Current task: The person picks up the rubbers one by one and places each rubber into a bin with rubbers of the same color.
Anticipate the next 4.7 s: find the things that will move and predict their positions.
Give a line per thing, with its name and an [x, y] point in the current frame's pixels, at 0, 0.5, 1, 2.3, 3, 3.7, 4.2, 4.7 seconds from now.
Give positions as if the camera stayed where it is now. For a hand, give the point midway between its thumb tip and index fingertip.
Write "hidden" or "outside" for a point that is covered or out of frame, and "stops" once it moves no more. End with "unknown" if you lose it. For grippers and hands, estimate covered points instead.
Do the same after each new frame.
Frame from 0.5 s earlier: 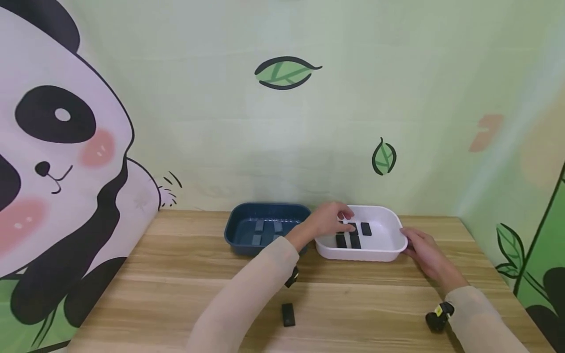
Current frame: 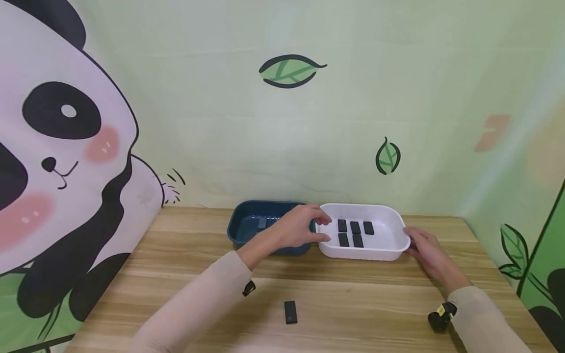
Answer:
black rectangular rubber: [290, 312] [290, 312] [291, 311] [333, 294] [367, 242] [369, 233] [371, 239] [372, 241]
left hand: [324, 228] [303, 268] [287, 295] [324, 285] [356, 237] [358, 228] [361, 234] [361, 236]

